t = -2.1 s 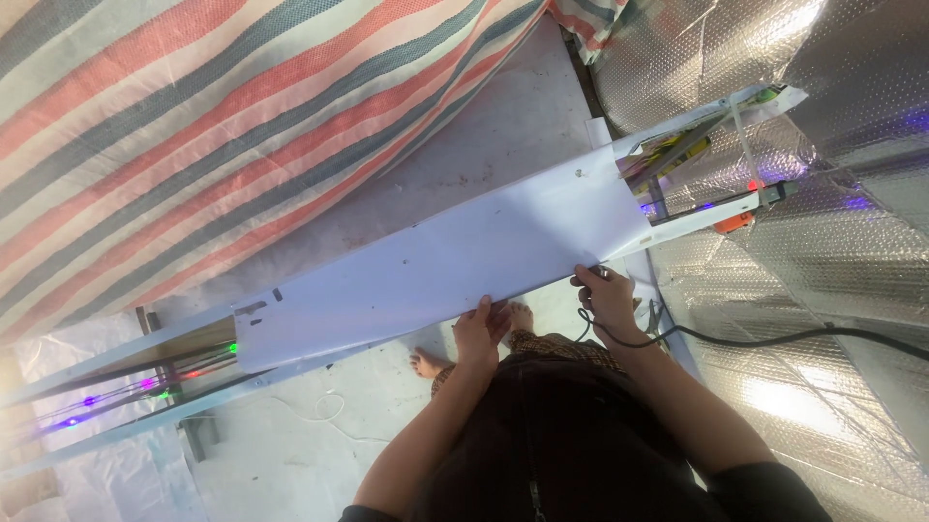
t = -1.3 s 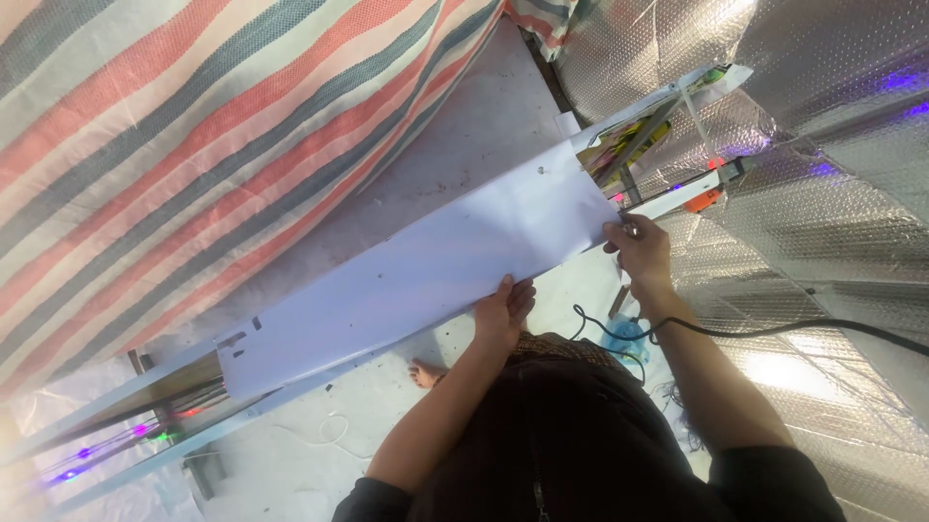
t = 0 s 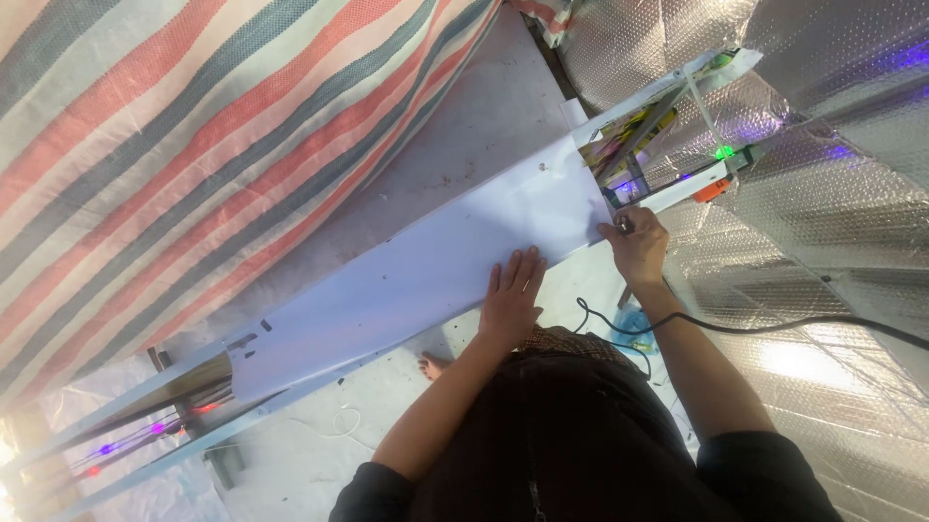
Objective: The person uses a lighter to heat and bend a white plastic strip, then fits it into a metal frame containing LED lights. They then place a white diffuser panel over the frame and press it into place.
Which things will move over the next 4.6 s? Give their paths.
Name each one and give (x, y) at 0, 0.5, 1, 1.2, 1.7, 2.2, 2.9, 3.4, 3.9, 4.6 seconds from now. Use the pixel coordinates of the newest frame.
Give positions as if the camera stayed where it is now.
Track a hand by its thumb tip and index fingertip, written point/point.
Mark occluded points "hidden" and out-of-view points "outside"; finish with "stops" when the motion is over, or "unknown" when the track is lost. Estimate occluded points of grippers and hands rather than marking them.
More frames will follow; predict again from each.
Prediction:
left hand: (535, 312)/(542, 261) (530, 311)/(544, 262) (527, 306)/(543, 261) (529, 308)/(543, 261) (535, 312)/(540, 264) (450, 316)/(457, 312) (454, 317)/(464, 307) (458, 321)/(465, 304) stops
right hand: (600, 229)/(618, 224) (611, 236)/(623, 239) (573, 248)/(577, 258) (572, 250)/(577, 259) (553, 259)/(557, 271) (561, 260)/(564, 273) (561, 256)/(564, 270) (520, 294)/(510, 281) (509, 296)/(478, 294) (549, 291)/(514, 273)

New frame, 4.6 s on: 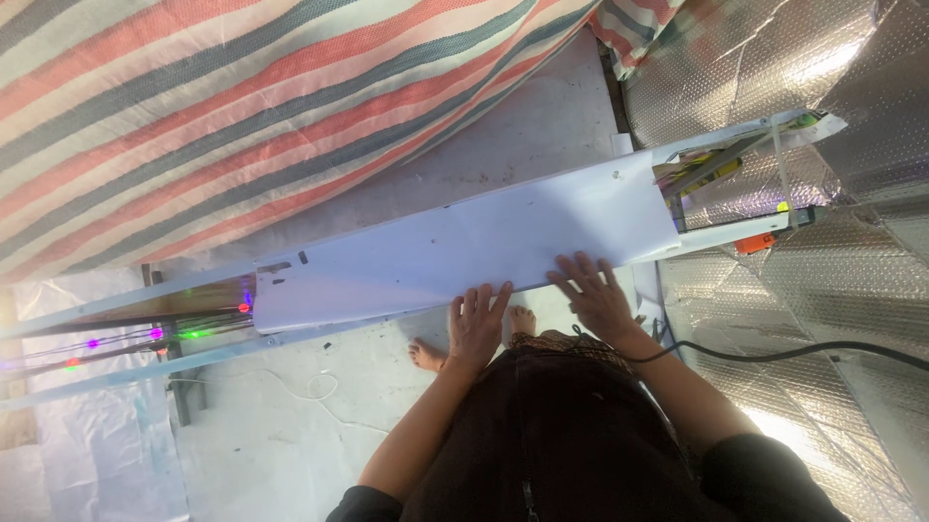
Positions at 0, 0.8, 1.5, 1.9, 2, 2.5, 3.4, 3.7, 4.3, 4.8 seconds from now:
left hand: (490, 307)/(506, 284) (488, 307)/(508, 284) (506, 311)/(509, 288) (497, 318)/(500, 294) (457, 316)/(464, 297) (413, 330)/(420, 306) (300, 333)/(285, 315) (267, 339)/(245, 325) (284, 337)/(264, 311) (293, 337)/(270, 305)
right hand: (575, 299)/(551, 271) (640, 282)/(639, 249) (639, 293)/(625, 255) (541, 303)/(507, 285) (543, 304)/(508, 287) (547, 301)/(512, 282) (455, 321)/(421, 304) (459, 319)/(427, 305) (466, 322)/(434, 300) (463, 320)/(427, 295)

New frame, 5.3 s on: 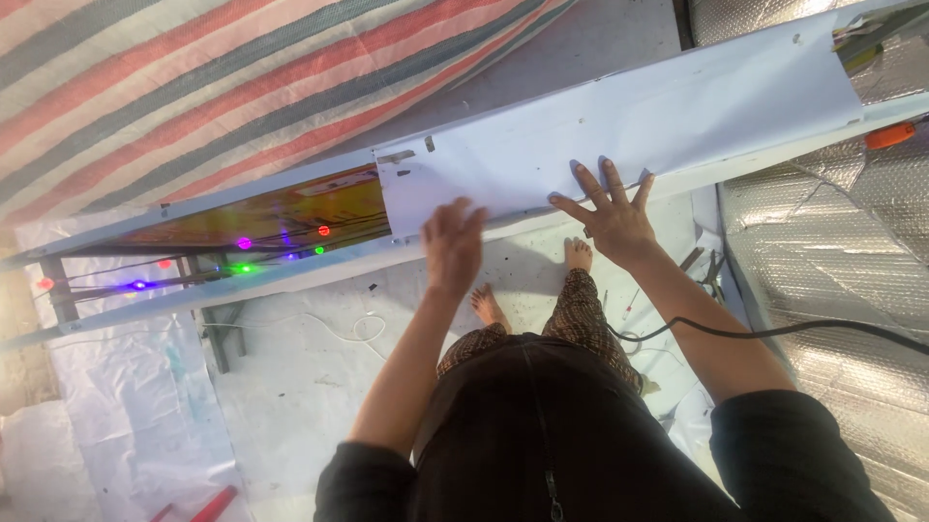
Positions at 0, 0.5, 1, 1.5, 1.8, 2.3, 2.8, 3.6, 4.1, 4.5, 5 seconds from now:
left hand: (474, 222)/(480, 209) (505, 210)/(503, 216) (506, 214)/(503, 222) (409, 239)/(373, 218) (401, 241)/(365, 206) (408, 239)/(385, 204) (419, 231)/(398, 198) (488, 248)/(499, 210) (457, 273)/(459, 227) (444, 282)/(428, 238) (468, 267)/(455, 222)
right hand: (591, 226)/(556, 197) (591, 225)/(553, 196) (576, 231)/(543, 196) (561, 234)/(529, 199) (564, 233)/(529, 199) (563, 234)/(526, 203) (561, 236)/(528, 208) (532, 237)/(503, 204) (533, 248)/(504, 210) stops

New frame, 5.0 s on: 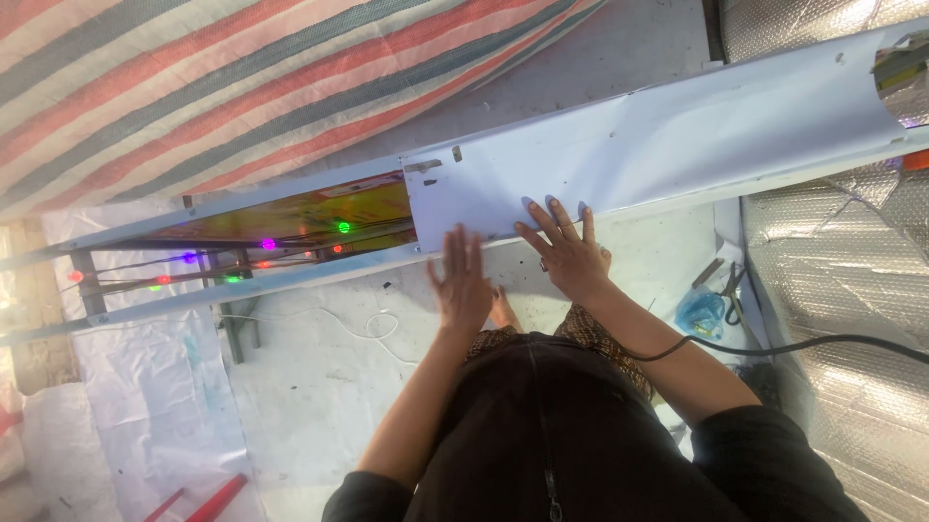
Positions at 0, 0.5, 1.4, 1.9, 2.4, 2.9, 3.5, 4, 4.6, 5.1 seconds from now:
left hand: (480, 276)/(469, 231) (486, 274)/(495, 229) (460, 291)/(452, 248) (460, 290)/(452, 246) (467, 293)/(460, 246) (463, 292)/(457, 246) (470, 293)/(462, 243) (471, 286)/(461, 239) stops
right hand: (548, 258)/(519, 224) (548, 257)/(522, 224) (550, 262)/(526, 227) (506, 267)/(474, 236) (503, 270)/(469, 239) (501, 271)/(469, 239) (509, 263)/(489, 242) (679, 187)/(675, 191) (697, 175)/(691, 189) (696, 180)/(693, 191)

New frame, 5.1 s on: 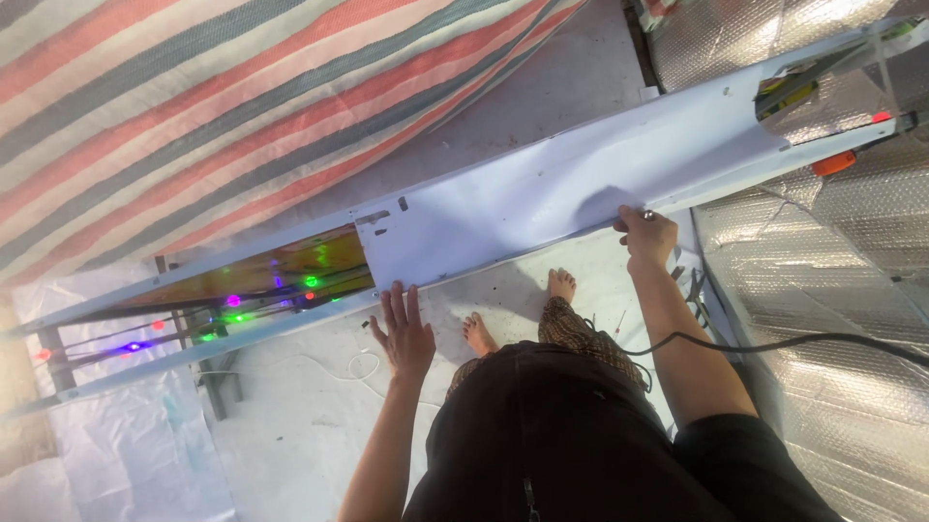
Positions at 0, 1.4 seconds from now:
white plastic diffuser panel: (572, 184) (591, 178)

